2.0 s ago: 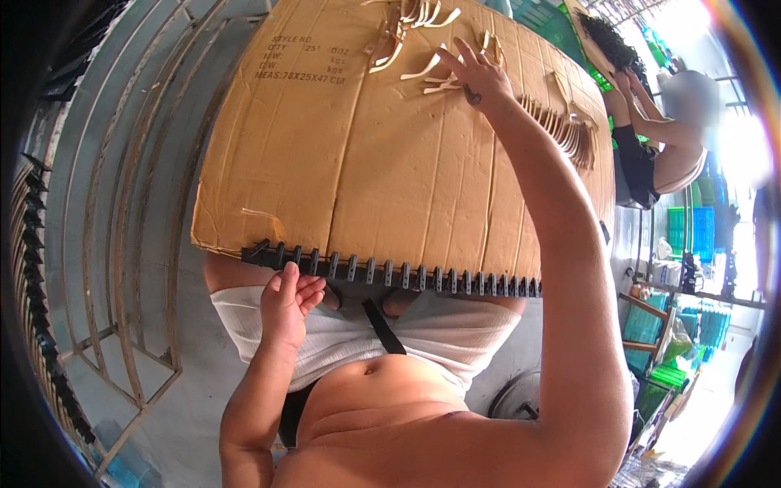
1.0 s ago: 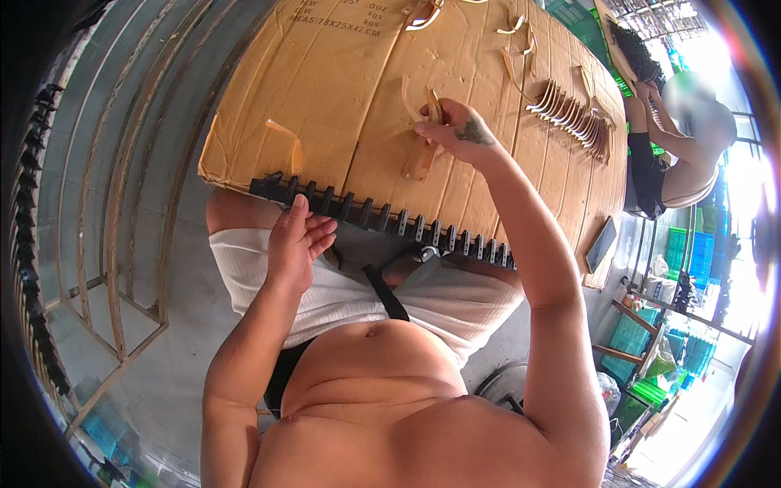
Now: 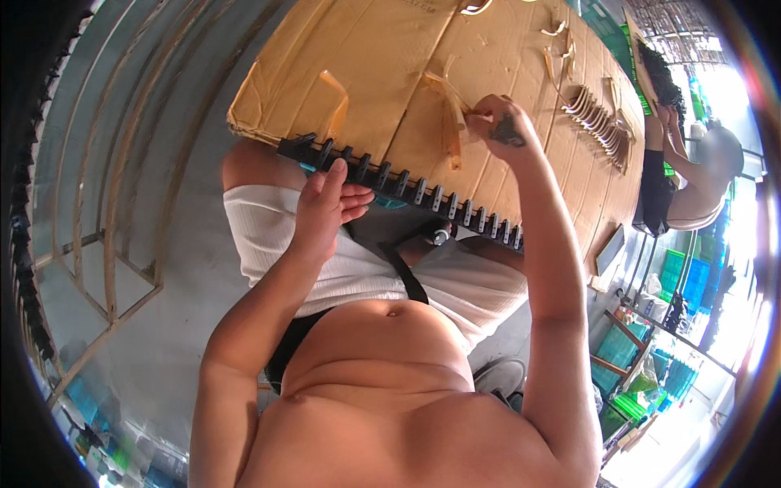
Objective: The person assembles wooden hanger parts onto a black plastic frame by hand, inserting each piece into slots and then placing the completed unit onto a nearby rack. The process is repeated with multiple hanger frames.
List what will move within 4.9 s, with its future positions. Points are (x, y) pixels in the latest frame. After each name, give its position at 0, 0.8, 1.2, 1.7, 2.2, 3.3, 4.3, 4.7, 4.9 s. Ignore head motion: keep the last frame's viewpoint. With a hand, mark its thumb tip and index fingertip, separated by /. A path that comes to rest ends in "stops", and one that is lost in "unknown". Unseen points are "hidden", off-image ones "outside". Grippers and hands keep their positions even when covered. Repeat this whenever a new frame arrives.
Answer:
long black plastic clip rack: (403, 189) (408, 195) (409, 196) (421, 195) (414, 191) (412, 190) (406, 187) stops
small bunch of amber eyeglass temples: (451, 120) (447, 102) (447, 102) (447, 102) (422, 99) (447, 120) (437, 133) (424, 125) (418, 123)
left hand: (338, 161)/(349, 178) (340, 161)/(353, 177) (341, 162)/(351, 181) (354, 166)/(360, 183) (363, 169)/(365, 185) (359, 168)/(364, 186) (372, 171)/(372, 189) stops
right hand: (473, 118)/(480, 110) (371, 122)/(372, 118) (366, 124)/(370, 119) (457, 111)/(468, 106) (420, 127)/(414, 111) (448, 134)/(458, 127) (399, 139)/(396, 139) (391, 139)/(391, 137) (390, 140)/(392, 138)

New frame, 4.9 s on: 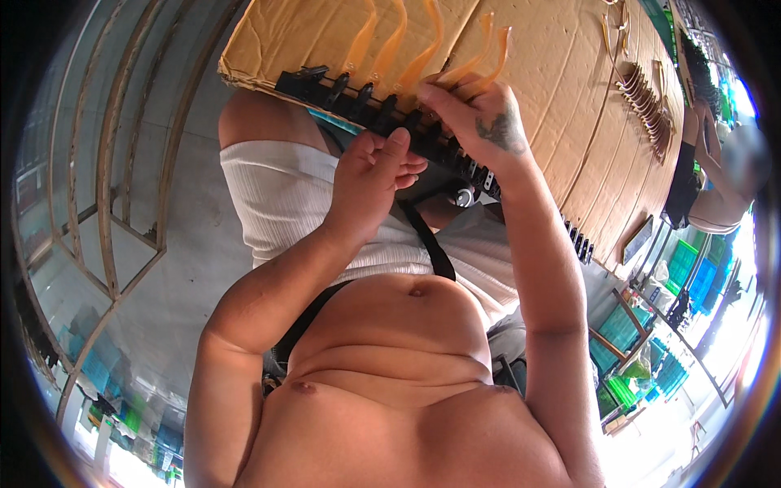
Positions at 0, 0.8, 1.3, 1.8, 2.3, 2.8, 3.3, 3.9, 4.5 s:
long black plastic clip rack: (442, 154) (450, 153) (451, 156) (468, 172) (466, 175) (453, 164) (456, 161) (432, 148) (413, 131)
small bunch of amber eyeglass temples: (466, 76) (486, 84) (487, 89) hidden hidden hidden hidden hidden hidden
small bunch of amber eyeglass temples: (630, 78) (630, 78) (630, 78) (630, 78) (623, 84) (573, 77) (570, 106) (532, 88) (472, 76)
left hand: (401, 132)/(401, 150) (428, 145)/(419, 157) (425, 143)/(415, 157) (427, 143)/(415, 159) (420, 143)/(410, 160) (423, 143)/(412, 158) (427, 139)/(418, 156) (429, 143)/(418, 154) (398, 123)/(405, 141)
right hand: (429, 93)/(430, 90) (458, 108)/(453, 100) (455, 117)/(451, 101) (623, 102)/(622, 98) (637, 84)/(628, 69) (574, 108)/(565, 96) (557, 104)/(543, 101) (502, 92)/(501, 83) (436, 92)/(435, 87)

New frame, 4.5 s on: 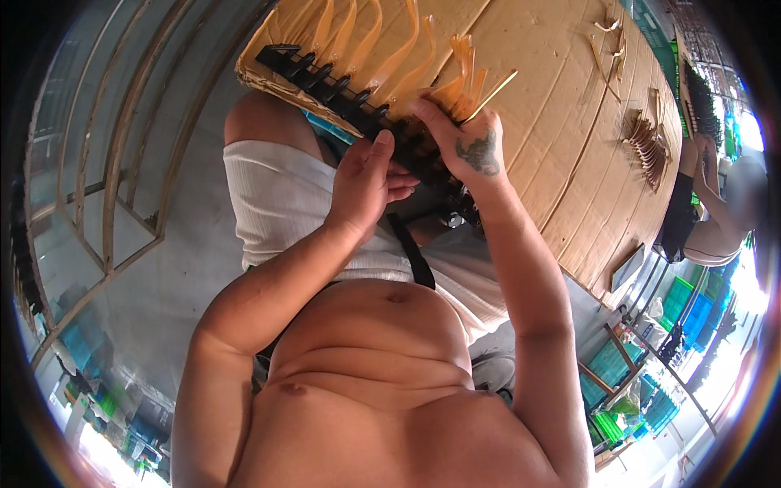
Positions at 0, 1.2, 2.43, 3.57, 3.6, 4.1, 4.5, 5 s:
long black plastic clip rack: (400, 142) (416, 156) stops
small bunch of amber eyeglass temples: (458, 93) (508, 134) (498, 148) (491, 161) (491, 161) (492, 166) (492, 161) (491, 157)
left hand: (386, 132)/(393, 151) (401, 136)/(403, 153) (415, 165)/(411, 178) (412, 164)/(416, 175) (412, 165)/(416, 175) (407, 164)/(413, 173) (409, 162)/(409, 180) (410, 164)/(414, 175)
right hand: (421, 105)/(423, 102) (467, 124)/(462, 116) (460, 149)/(457, 140) (451, 153)/(451, 144) stops

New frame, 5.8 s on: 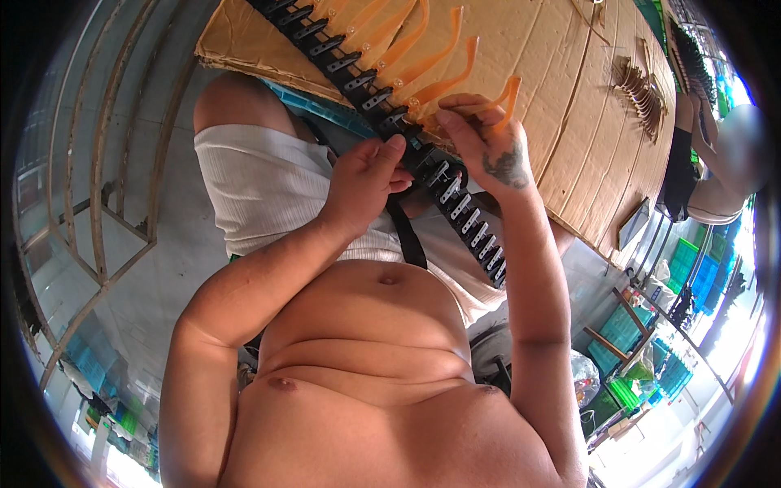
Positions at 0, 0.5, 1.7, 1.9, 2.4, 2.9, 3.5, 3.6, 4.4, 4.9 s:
long black plastic clip rack: (393, 124) (389, 124) (388, 100) (396, 102) (369, 87) (369, 86) (351, 88) (351, 87) (347, 86) (355, 91)
small bunch of amber eyeglass temples: (481, 112) (522, 126) (568, 107) (635, 113) hidden hidden hidden hidden hidden hidden
large stack of amber eyeglass temples: (639, 95) (639, 95) (639, 95) (639, 95) (624, 100) (607, 80) (510, 60) (511, 59) (491, 39) (517, 26)
left hand: (397, 139)/(403, 159) (400, 138)/(405, 158) (366, 111)/(373, 126) (394, 136)/(387, 147) (348, 121)/(352, 130) (357, 120)/(357, 129) (349, 111)/(353, 127) (351, 110)/(354, 125) (352, 109)/(354, 125) (357, 106)/(359, 121)
right hand: (449, 117)/(446, 110) (525, 111)/(501, 109) (570, 107)/(562, 103) (628, 113)/(630, 112) (655, 104)/(660, 111) (605, 61)/(623, 63) (548, 65)/(562, 46) (562, 73)/(562, 45) (524, 73)/(492, 16) (514, 36)/(534, 13)

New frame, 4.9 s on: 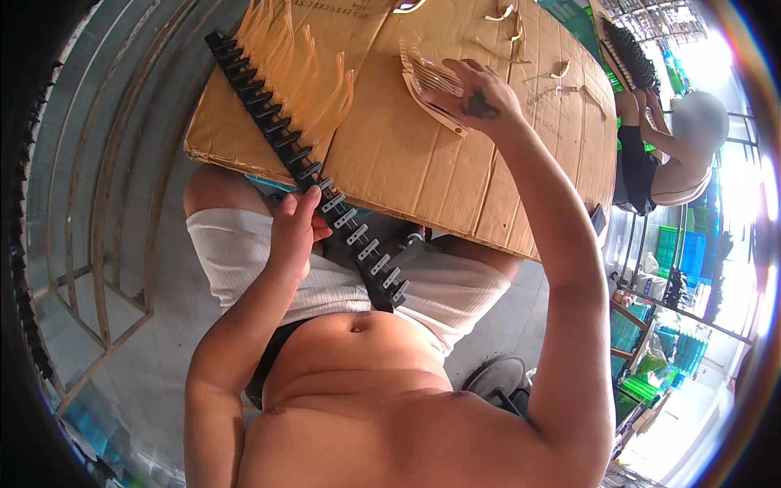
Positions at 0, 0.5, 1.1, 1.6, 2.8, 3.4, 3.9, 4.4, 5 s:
large stack of amber eyeglass temples: (437, 90) (440, 91) (434, 107) (377, 288) (423, 138) (386, 131) (381, 134) (370, 136) (396, 155)
left hand: (314, 187)/(319, 199) (314, 187)/(319, 201) (294, 211)/(299, 197) (375, 309)/(433, 288) (298, 187)/(310, 191) (306, 164)/(313, 190) (303, 168)/(309, 188) (303, 168)/(308, 188) (312, 181)/(319, 201)
right hand: (435, 101)/(451, 73) (443, 125)/(454, 101) (440, 144)/(449, 125) (423, 325)/(356, 313) (394, 155)/(400, 148) (360, 150)/(367, 146) (350, 150)/(359, 146) (340, 149)/(352, 150) (364, 161)/(371, 150)

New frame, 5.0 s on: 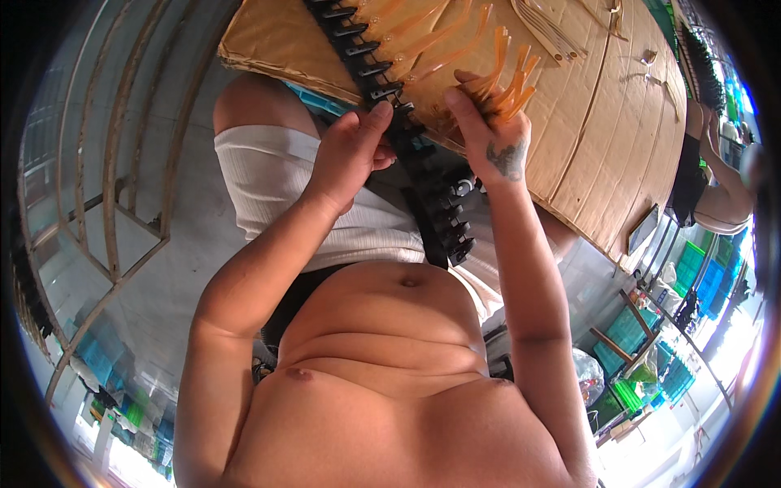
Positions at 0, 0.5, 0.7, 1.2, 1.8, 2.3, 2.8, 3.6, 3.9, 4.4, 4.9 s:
large stack of amber eyeglass temples: (493, 95) (472, 82) (472, 81) (506, 111) (505, 112) (509, 143) (505, 149) (501, 136) (536, 146) (515, 126) (490, 111)
left hand: (383, 104)/(386, 129) (387, 108)/(386, 131) (386, 110)/(389, 129) (404, 132)/(400, 151) (404, 130)/(404, 150) (412, 150)/(413, 169) (410, 149)/(413, 171) (411, 147)/(415, 165) (394, 120)/(408, 140) (406, 133)/(410, 155) (404, 124)/(410, 145)
right hand: (454, 92)/(462, 82) (436, 89)/(443, 87) (436, 87)/(441, 87) (461, 110)/(465, 99) (460, 114)/(464, 107) (457, 132)/(464, 120) (449, 141)/(458, 126) (461, 144)/(460, 128) (495, 125)/(499, 110) (472, 120)/(471, 108) (449, 109)/(449, 99)

